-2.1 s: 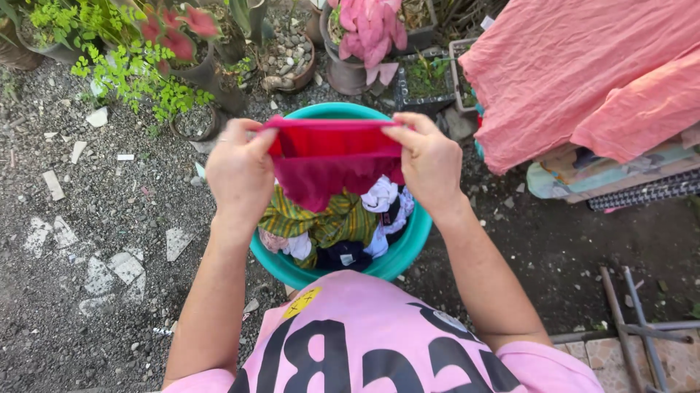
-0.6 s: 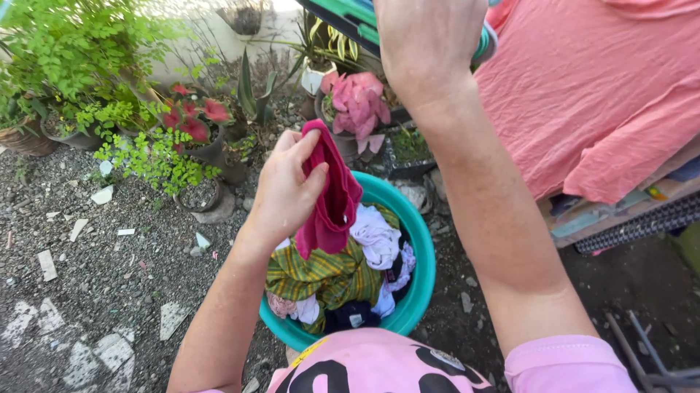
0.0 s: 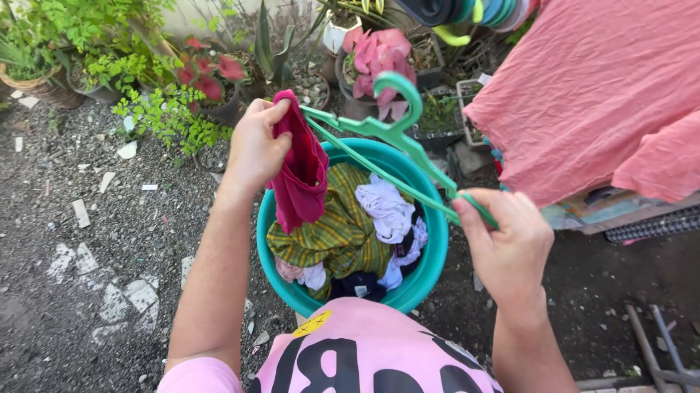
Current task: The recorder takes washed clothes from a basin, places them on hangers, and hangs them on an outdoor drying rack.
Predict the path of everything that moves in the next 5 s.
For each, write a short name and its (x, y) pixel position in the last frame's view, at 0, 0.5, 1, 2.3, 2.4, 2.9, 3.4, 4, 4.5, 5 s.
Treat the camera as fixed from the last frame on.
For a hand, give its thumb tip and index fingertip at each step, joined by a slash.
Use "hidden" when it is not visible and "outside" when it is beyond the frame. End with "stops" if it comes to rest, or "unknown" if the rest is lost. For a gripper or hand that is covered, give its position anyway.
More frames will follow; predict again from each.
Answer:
magenta T-shirt: (300, 172) (345, 165) (353, 158) (318, 200) (321, 203) (348, 207) (345, 206) (343, 211) (395, 208) (419, 211)
green plastic hanger: (388, 136) (372, 164) (396, 152) (339, 165) (343, 165) (321, 157) (354, 162) (397, 168) (400, 167) (434, 171)
left hand: (289, 135)/(290, 103) (331, 144)/(350, 124) (358, 183)/(364, 159) (302, 167)/(303, 148) (316, 170)/(311, 149) (297, 160)/(286, 140) (327, 169)/(321, 141) (313, 181)/(299, 164) (353, 188)/(348, 171) (326, 128)/(330, 131)
right hand: (457, 200)/(467, 198) (416, 205)/(423, 200) (423, 199)/(425, 193) (407, 167)/(406, 172) (387, 175)/(391, 172) (424, 184)/(422, 157) (405, 175)/(405, 163) (436, 174)/(437, 167) (447, 171)/(449, 166) (483, 189)/(486, 182)

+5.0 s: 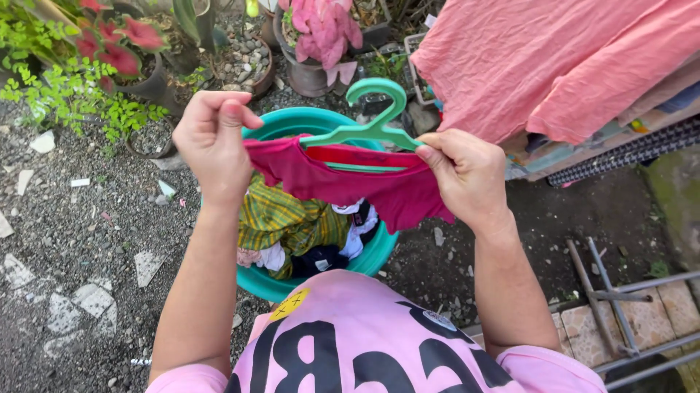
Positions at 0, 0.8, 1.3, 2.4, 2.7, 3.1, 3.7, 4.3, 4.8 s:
magenta T-shirt: (355, 181) (346, 172) (311, 156) (362, 137) (494, 85) outside outside outside (501, 87)
green plastic hanger: (366, 135) (350, 118) (338, 102) (360, 66) outside outside outside outside outside
left hand: (238, 97)/(245, 100) (285, 126)/(282, 120) (221, 93)/(217, 87) (300, 92)/(286, 66) (330, 92)/(323, 51) (343, 99)/(345, 72) (333, 102)/(338, 80) (324, 116)/(330, 98) (323, 120)/(329, 97)
right hand: (419, 150)/(421, 142) (399, 132)/(401, 127) (390, 108)/(392, 102) (453, 121)/(452, 111) (644, 33)/(649, 39) outside outside (558, 97)/(569, 87) (459, 92)/(443, 91)

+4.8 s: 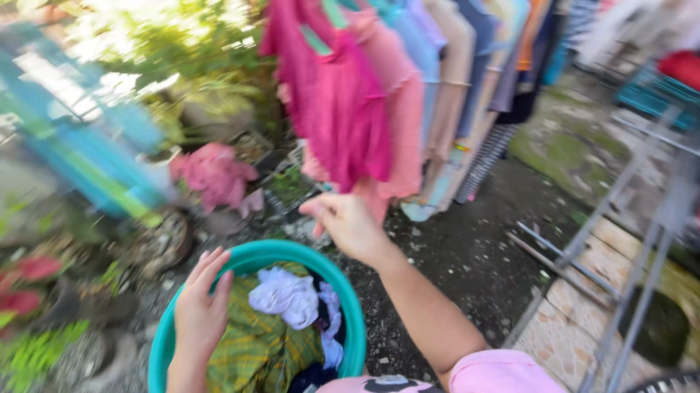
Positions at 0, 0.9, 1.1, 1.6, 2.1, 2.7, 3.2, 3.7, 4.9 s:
navy blue top: (312, 380) (312, 380) (312, 380) (312, 380) (321, 383) (318, 385) (286, 370) (245, 348) (253, 328)
black plastic hanger: hidden hidden hidden (151, 337) (277, 317) (286, 331) (279, 331) (232, 311) (314, 287)
left hand: (229, 274)/(226, 253) (169, 350)/(156, 328) (211, 363)/(202, 345) (283, 390)/(263, 355) outside/(315, 376) outside/(307, 392) (265, 376)/(259, 371) (206, 370)/(200, 372) (319, 333)/(319, 319)

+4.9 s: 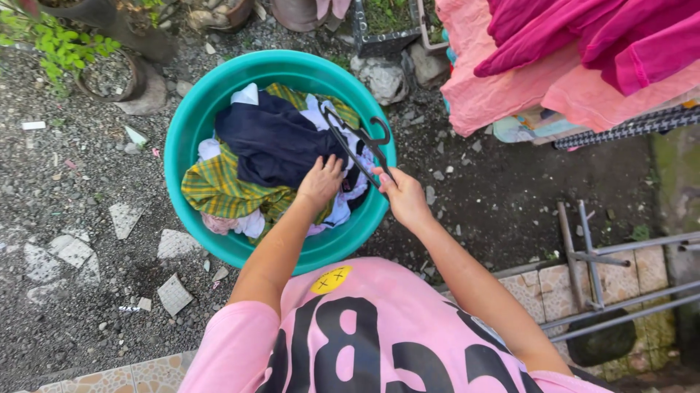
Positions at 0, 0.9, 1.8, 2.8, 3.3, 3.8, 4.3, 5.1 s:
navy blue top: (279, 140) (239, 184) hidden (149, 232) hidden hidden hidden outside
black plastic hanger: (363, 142) (305, 86) (429, 46) (276, 157) (264, 157) (275, 129) (241, 139) (173, 129)
left hand: (336, 183)/(343, 172) (236, 102)/(228, 105) (77, 148)/(85, 150) (228, 156)/(245, 127) (235, 161)/(233, 133) (232, 148)/(213, 133) (212, 155)/(181, 139) (133, 142)/(110, 138)
right hand: (382, 175)/(375, 170) (304, 173)/(324, 134) (385, 98)/(386, 95) (298, 180)/(293, 172) (302, 176)/(293, 165) (306, 166)/(322, 156) (284, 169)/(295, 145) (328, 152)/(328, 137)

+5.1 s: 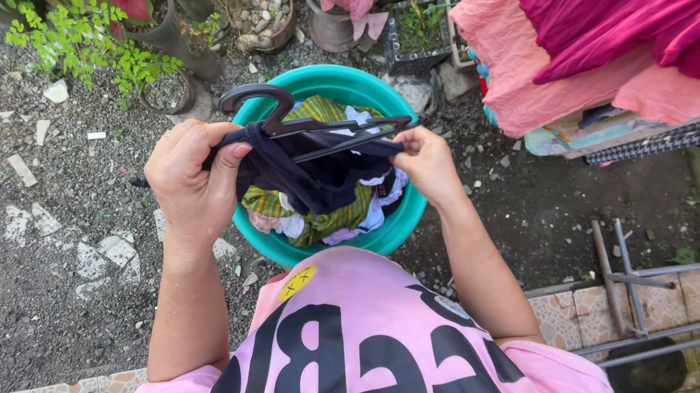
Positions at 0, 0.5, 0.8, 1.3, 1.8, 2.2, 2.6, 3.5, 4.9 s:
navy blue top: (312, 175) (324, 165) (321, 164) (326, 171) (342, 156) (373, 172) (383, 175) (352, 183) (397, 168)
black plastic hanger: (287, 129) (268, 132) (288, 136) (303, 131) (285, 115) (319, 153) (289, 136) (355, 135) (451, 91)
left hand: (255, 140)/(236, 136) (236, 142)/(222, 135) (255, 149)/(240, 138) (268, 141)/(254, 127) (248, 124)/(234, 109) (272, 155)/(260, 141) (251, 144)/(238, 131) (310, 139)/(301, 119) (313, 121)/(307, 67)
right hand: (393, 158)/(394, 143) (416, 109)/(410, 111) (410, 102)/(399, 102) (390, 141)/(389, 105) (482, 102)/(475, 103) (501, 109)/(504, 106) (531, 135)/(542, 112) (410, 160)/(417, 116) (514, 116)/(539, 102)

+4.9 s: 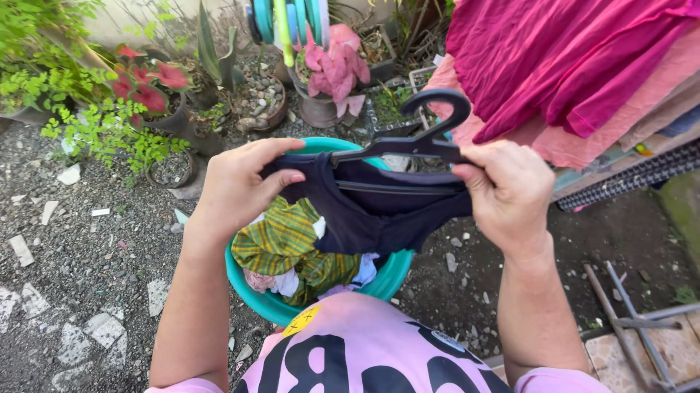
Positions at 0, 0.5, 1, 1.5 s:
navy blue top: (372, 207) (423, 163) (547, 50) (526, 26)
black plastic hanger: (405, 148) (492, 73) outside outside
left hand: (305, 178)/(300, 139) (324, 124)/(320, 105) (430, 70)/(415, 19) (421, 103)/(426, 82)
right hand: (452, 162)/(468, 151) (543, 109)/(568, 103) outside outside

